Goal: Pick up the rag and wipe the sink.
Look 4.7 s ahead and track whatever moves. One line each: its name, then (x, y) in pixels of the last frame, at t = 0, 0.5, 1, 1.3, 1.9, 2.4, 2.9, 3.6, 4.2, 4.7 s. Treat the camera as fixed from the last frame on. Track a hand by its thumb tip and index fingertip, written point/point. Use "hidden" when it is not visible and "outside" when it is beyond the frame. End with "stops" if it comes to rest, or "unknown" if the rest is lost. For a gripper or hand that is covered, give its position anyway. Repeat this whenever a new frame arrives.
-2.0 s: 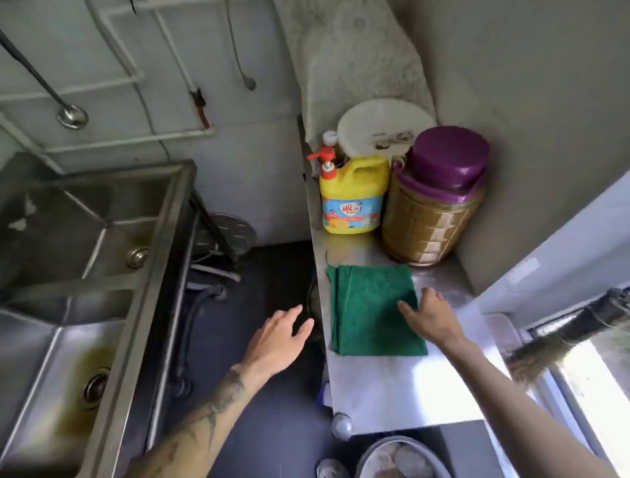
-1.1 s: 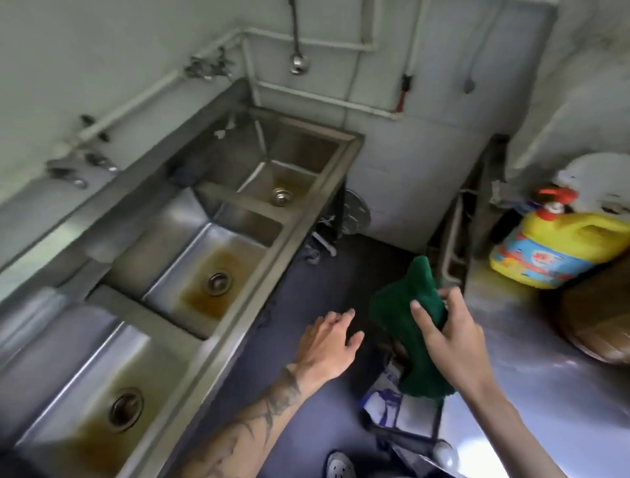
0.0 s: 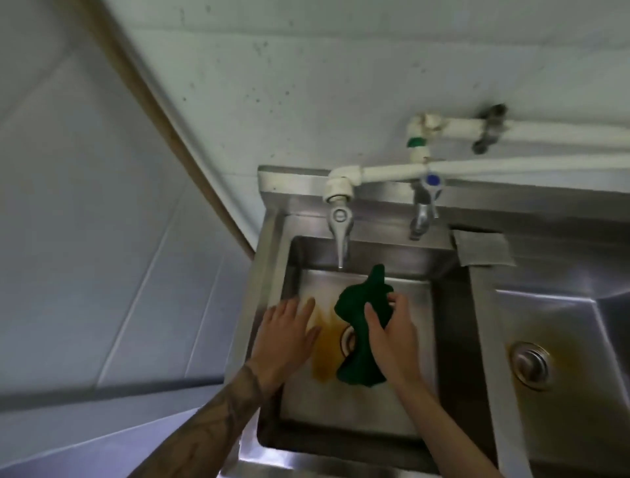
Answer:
green rag: (363, 325) (327, 292) (333, 291) (333, 303) (350, 294) (346, 297) (337, 302) (335, 308) (335, 304) (329, 318)
left hand: (321, 324)/(312, 300) (298, 295)/(293, 271) (298, 293)/(294, 268) (299, 293)/(295, 267) stops
right hand: (368, 305)/(378, 298) (345, 298)/(356, 288) (310, 297)/(311, 280) (304, 314)/(306, 293) (329, 299)/(333, 282) (322, 301)/(327, 283) (315, 307)/(317, 289) (318, 316)/(319, 296) (315, 313)/(320, 293) (308, 327)/(313, 306)

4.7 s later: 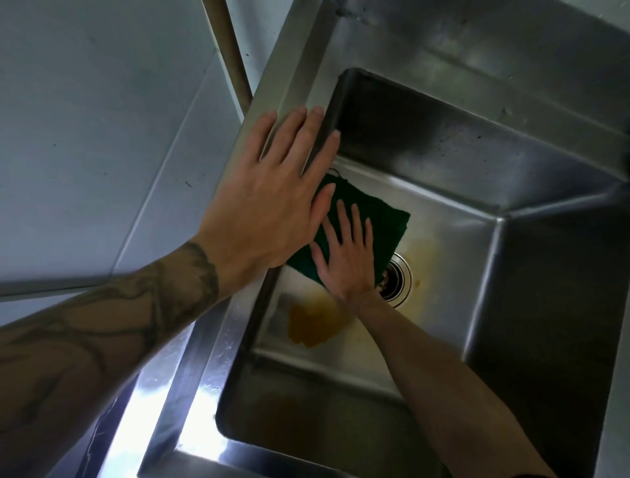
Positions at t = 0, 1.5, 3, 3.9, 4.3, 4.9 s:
green rag: (346, 235) (326, 304) (318, 329) (375, 338) (411, 335) (435, 333)
left hand: (338, 180)/(331, 122) (294, 257)/(275, 192) (293, 255)/(274, 190) (289, 256)/(271, 192) (290, 258)/(269, 194) (271, 257)/(262, 201)
right hand: (314, 241)/(327, 212) (295, 318)/(294, 282) (318, 362)/(292, 340) (359, 363)/(346, 332) (388, 342)/(388, 309) (409, 340)/(425, 308)

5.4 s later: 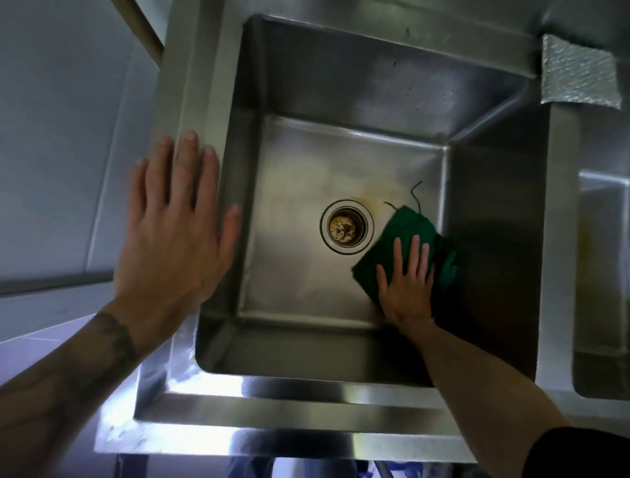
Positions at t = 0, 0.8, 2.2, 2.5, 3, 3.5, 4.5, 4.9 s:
green rag: (404, 262) (412, 238) (402, 219) (406, 221) (404, 219) (360, 186) (359, 174) (270, 151)
left hand: (236, 203)/(199, 149) (233, 203)/(201, 147) (234, 204)/(200, 147) (234, 203)/(200, 147) (232, 203)/(198, 146) (233, 202)/(200, 147) (231, 201)/(199, 145) (224, 196)/(200, 149)
right hand: (382, 266)/(401, 240) (393, 242)/(409, 217) (386, 219)/(409, 194) (389, 222)/(417, 194) (381, 221)/(401, 195) (342, 187)/(350, 163) (342, 165)/(358, 148) (260, 126)/(262, 121)

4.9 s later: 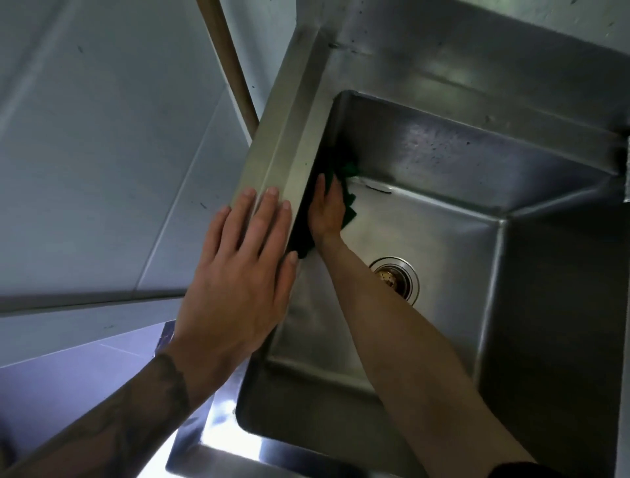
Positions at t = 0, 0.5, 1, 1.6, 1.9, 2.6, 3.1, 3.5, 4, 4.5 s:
green rag: (327, 202) (325, 185) (326, 173) (321, 188) (312, 206) (317, 198) (298, 257) (292, 272) (284, 298) (287, 304)
left hand: (292, 251)/(277, 204) (284, 218)/(282, 189) (287, 215)/(282, 187) (291, 217)/(281, 188) (290, 220)/(281, 189) (289, 217)/(281, 188) (288, 217)/(282, 187) (286, 215)/(281, 187) (291, 220)/(285, 188) (293, 222)/(285, 186)
right hand: (322, 179)/(324, 173) (324, 167)/(320, 170) (323, 151)/(314, 157) (319, 181)/(323, 160) (321, 190)/(310, 184) (327, 178)/(321, 171) (309, 238)/(305, 228) (304, 254)/(303, 233) (299, 266)/(299, 252) (294, 279)/(298, 264)

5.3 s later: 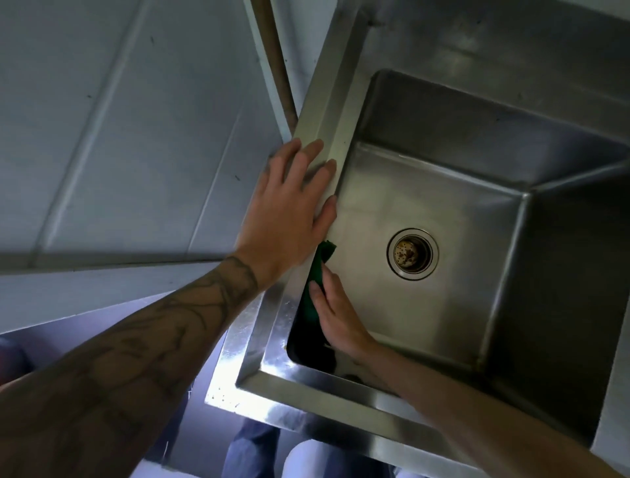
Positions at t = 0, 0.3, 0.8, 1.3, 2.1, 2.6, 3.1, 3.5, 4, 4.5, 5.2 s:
green rag: (312, 304) (312, 322) (318, 336) (327, 355) (337, 348) (360, 360) (381, 369) (385, 363) (404, 368) (416, 379) (416, 358)
left hand: (333, 194)/(325, 162) (324, 214)/(314, 184) (286, 334)/(266, 294) (288, 335)/(265, 294) (288, 335)/(266, 294) (289, 334)/(266, 293) (290, 334)/(267, 293) (309, 344)/(281, 304) (357, 350)/(335, 334) (358, 352)/(335, 337) (360, 351)/(336, 330)
right hand: (312, 281)/(308, 259) (310, 300)/(304, 281) (315, 319)/(303, 306) (325, 340)/(303, 328) (339, 340)/(322, 327) (366, 353)/(345, 343) (385, 364)/(361, 353) (387, 355)/(367, 343) (412, 367)/(390, 356) (421, 377)/(397, 367) (414, 354)/(400, 346)

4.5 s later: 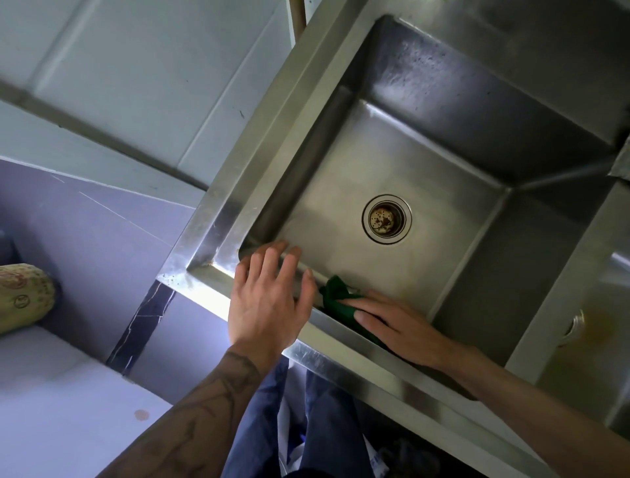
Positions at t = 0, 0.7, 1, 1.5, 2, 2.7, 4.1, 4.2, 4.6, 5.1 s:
green rag: (352, 313) (363, 308) (368, 320) (389, 332) (397, 334) (429, 281) (462, 342) (468, 342) (476, 337) (478, 329)
left hand: (301, 268)/(287, 256) (304, 267)/(289, 250) (304, 268)/(289, 249) (302, 267)/(289, 250) (306, 270)/(293, 254) (408, 280)/(415, 253) (473, 296)/(478, 327) (479, 305)/(478, 320) (495, 299)/(489, 312) (499, 293)/(496, 301)
right hand: (357, 312)/(339, 301) (362, 303)/(352, 297) (375, 317)/(360, 307) (392, 327)/(379, 317) (395, 329)/(388, 325) (432, 288)/(437, 260) (545, 330)/(559, 301) (544, 330)/(561, 301) (546, 321)/(561, 292) (546, 319)/(565, 292)

